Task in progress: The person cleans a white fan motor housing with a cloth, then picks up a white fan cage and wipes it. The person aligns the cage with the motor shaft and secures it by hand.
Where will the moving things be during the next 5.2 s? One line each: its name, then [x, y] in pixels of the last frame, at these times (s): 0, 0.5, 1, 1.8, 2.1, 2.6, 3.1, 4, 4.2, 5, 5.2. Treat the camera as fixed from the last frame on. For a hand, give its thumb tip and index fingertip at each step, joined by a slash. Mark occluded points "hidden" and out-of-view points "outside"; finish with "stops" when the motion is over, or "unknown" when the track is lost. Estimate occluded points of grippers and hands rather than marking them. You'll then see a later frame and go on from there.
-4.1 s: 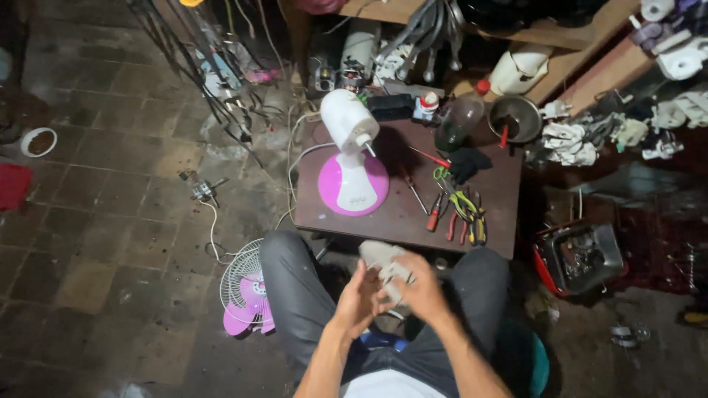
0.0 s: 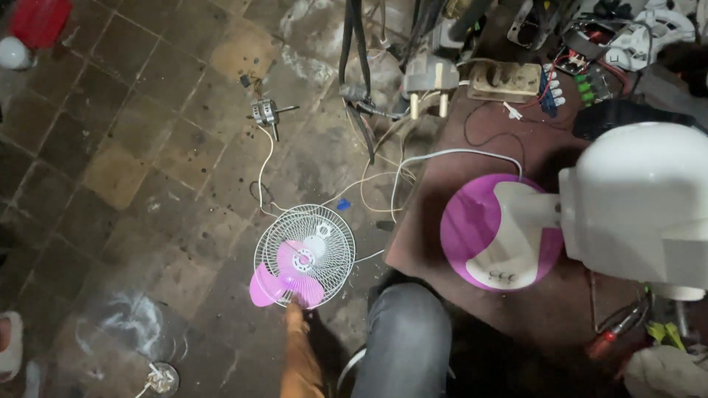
white wire rear fan cage: [303, 258] [303, 266] [252, 319] [253, 372] outside outside outside outside outside outside outside
white plastic locking nut: [323, 230] [323, 235] [270, 268] [328, 284] [388, 371] outside outside outside outside [588, 346] [588, 346]
small grey plastic piece: hidden hidden [218, 289] [227, 292] [327, 352] outside [262, 397] hidden hidden hidden hidden
left hand: [297, 295]/[300, 298] [295, 315]/[292, 310] [258, 383]/[251, 361] outside outside outside outside outside outside outside outside

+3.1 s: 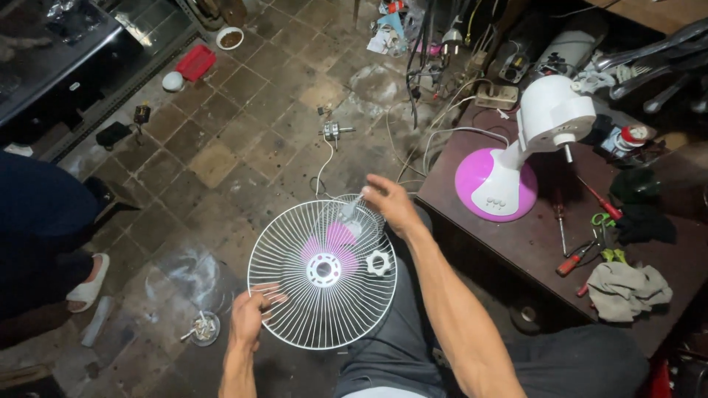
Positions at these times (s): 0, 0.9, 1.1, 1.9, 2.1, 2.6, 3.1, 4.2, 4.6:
beige cloth rag: [627, 291] [627, 291] [627, 291] [619, 280] [615, 288] [636, 343] [589, 296] [591, 264] [591, 264]
white wire rear fan cage: [323, 272] [336, 257] [381, 245] [474, 250] [493, 252] [529, 250] [554, 279] [536, 269] [547, 272]
white plastic locking nut: [378, 263] [393, 253] [438, 243] [550, 234] stops
left hand: [266, 302]/[280, 289] [279, 280]/[289, 269] [326, 267]/[334, 254] [423, 263]/[425, 253] [438, 264]/[439, 250] [470, 275]/[471, 259] [496, 280]/[512, 288] [482, 233]/[489, 233] [504, 224]/[503, 228]
right hand: [364, 191]/[368, 176] [384, 255]/[388, 228] [429, 258]/[442, 233] [595, 274]/[643, 265] [623, 291]/[648, 285] [660, 343]/[665, 325] [628, 299]/[630, 298] [620, 253]/[599, 263] [638, 249]/[624, 259]

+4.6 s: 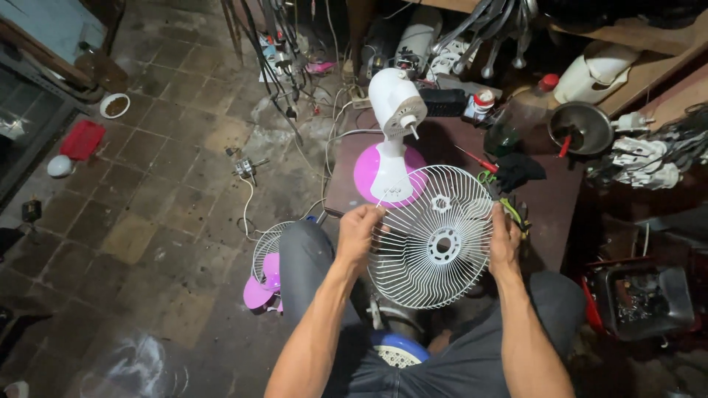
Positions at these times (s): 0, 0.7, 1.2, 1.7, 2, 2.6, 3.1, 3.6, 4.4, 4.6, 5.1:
white wire rear fan cage: [434, 239] [438, 238] [432, 232] [427, 224] [427, 225] [430, 221] stops
left hand: [381, 209]/[384, 213] [384, 210]/[384, 216] [374, 220]/[379, 220] [368, 230]/[368, 221] [353, 222]/[367, 218] [359, 228]/[368, 215] [368, 238]/[369, 213] [383, 254]/[366, 212] [379, 247]/[368, 216] [378, 247]/[368, 216] [371, 243]/[366, 217]
right hand: [492, 195]/[495, 205] [501, 198]/[492, 222] [494, 201]/[481, 221] [496, 207]/[486, 219] stops

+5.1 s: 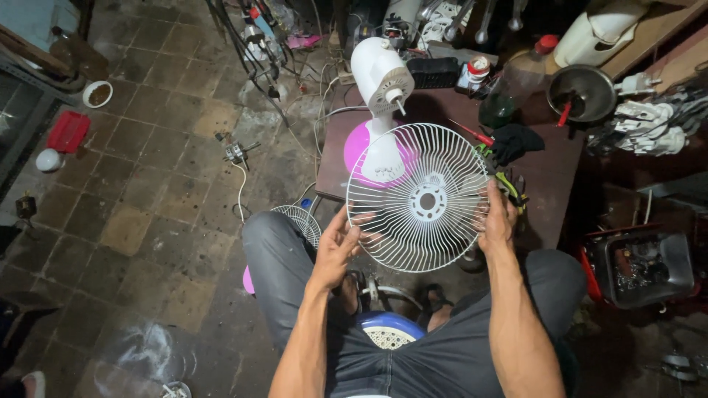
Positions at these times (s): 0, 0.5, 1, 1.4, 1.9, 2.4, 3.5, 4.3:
white wire rear fan cage: [421, 199] [398, 200] [395, 201] [394, 198] [395, 196] [393, 208] [359, 221] [324, 236]
left hand: [358, 226]/[352, 199] [344, 227]/[334, 208] [340, 228]/[329, 211] [341, 229]/[325, 207] [342, 228]/[325, 204] [336, 229]/[324, 209] [418, 267]/[403, 211] [289, 284]/[289, 251]
right hand: [492, 180]/[479, 194] [475, 189]/[468, 181] [471, 193]/[462, 180] [474, 194]/[466, 181] [456, 205]/[461, 184] [434, 226]/[447, 196] [422, 238]/[410, 230] [367, 304]/[355, 290]

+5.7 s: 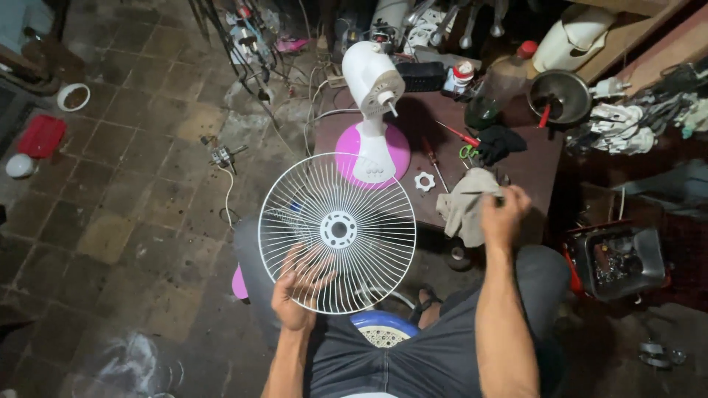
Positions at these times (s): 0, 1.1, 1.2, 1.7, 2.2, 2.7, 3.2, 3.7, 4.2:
beige cloth rag: [469, 203] [400, 252] [408, 248] [389, 254] [357, 251] [429, 272] [427, 280] [429, 279] [415, 260]
white wire rear fan cage: [337, 232] [377, 248] [375, 244] [369, 244] [380, 244] [369, 259] [375, 270] [378, 276] [373, 266]
left hand: [294, 273]/[301, 244] [313, 248]/[330, 232] [303, 247]/[324, 230] [293, 249]/[314, 226] [325, 266]/[332, 243] [308, 269]/[319, 245] [310, 271]/[332, 237] [307, 281]/[338, 238] [315, 267]/[336, 239]
right hand: [494, 197]/[501, 187] [406, 229]/[393, 218] [424, 229]/[409, 219] [402, 247]/[394, 231] [327, 255]/[324, 238] [438, 228]/[453, 221] [435, 237]/[448, 234] [433, 239]/[445, 236] [415, 246]/[411, 231]

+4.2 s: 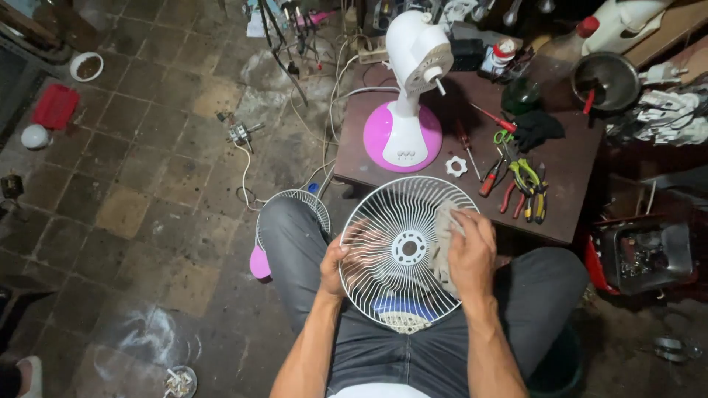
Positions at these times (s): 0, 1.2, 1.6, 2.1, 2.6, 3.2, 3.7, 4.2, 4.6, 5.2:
beige cloth rag: [449, 245] [437, 231] [438, 246] [414, 258] [504, 221] [528, 176] stops
white wire rear fan cage: [409, 250] [422, 242] [422, 229] [420, 217] [364, 205] [361, 196] [406, 131] [457, 88] [467, 74] [454, 71]
white plastic locking nut: [456, 166] [456, 166] [456, 166] [456, 166] [456, 166] [460, 161] [457, 166] [486, 171] stops
left hand: [351, 249]/[370, 221] [348, 250]/[366, 228] [371, 248]/[381, 231] [351, 246]/[361, 226] [304, 241]/[304, 209] [305, 222]/[307, 203] [344, 157]/[339, 129] [394, 102]/[390, 70] [409, 83]/[406, 51] [404, 80]/[402, 47]
right hand: [451, 231]/[448, 216] [437, 232]/[432, 207] [399, 267]/[395, 247] [412, 247]/[413, 226] [528, 193]/[539, 177] [467, 174]/[462, 154] [458, 179]/[463, 171] [479, 185]/[488, 170] stops

